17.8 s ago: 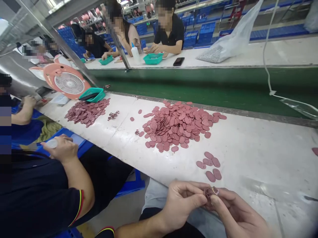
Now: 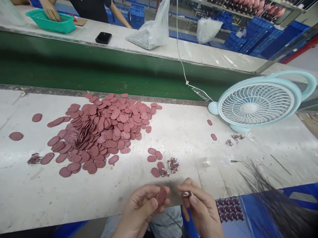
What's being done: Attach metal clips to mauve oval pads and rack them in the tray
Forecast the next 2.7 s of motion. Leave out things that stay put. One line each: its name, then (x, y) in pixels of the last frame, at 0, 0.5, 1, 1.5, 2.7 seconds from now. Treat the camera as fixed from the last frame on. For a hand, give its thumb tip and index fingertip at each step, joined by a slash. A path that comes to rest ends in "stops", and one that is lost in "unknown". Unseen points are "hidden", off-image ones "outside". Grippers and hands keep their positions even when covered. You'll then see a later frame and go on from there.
metal clip: (186, 194) (178, 202) (177, 200) (172, 203) (173, 194)
left hand: (162, 197)/(159, 191) (161, 201)/(158, 194) (164, 204)/(161, 197) (163, 205)/(161, 207) (164, 204)/(163, 202)
right hand: (190, 196)/(180, 191) (176, 205)/(177, 195) (174, 205)/(175, 196) (170, 213)/(168, 201) (171, 201)/(171, 195)

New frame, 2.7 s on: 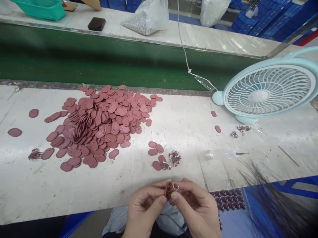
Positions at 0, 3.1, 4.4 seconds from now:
mauve oval pad: (153, 144) (193, 219) (181, 206)
left hand: (165, 197)/(164, 195) (174, 208)/(177, 201) (177, 211)/(178, 196)
right hand: (173, 194)/(173, 188) (261, 164)/(227, 152) unknown

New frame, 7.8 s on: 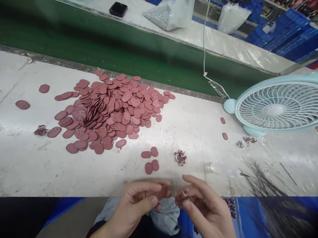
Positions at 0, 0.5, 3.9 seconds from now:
metal clip: (183, 194) (176, 197) hidden
mauve oval pad: (149, 168) (149, 168) (157, 190)
left hand: (158, 198)/(158, 190) (167, 206)/(162, 204) (165, 186)/(157, 180)
right hand: (184, 198)/(184, 183) (174, 207)/(169, 195) (241, 200)/(210, 187)

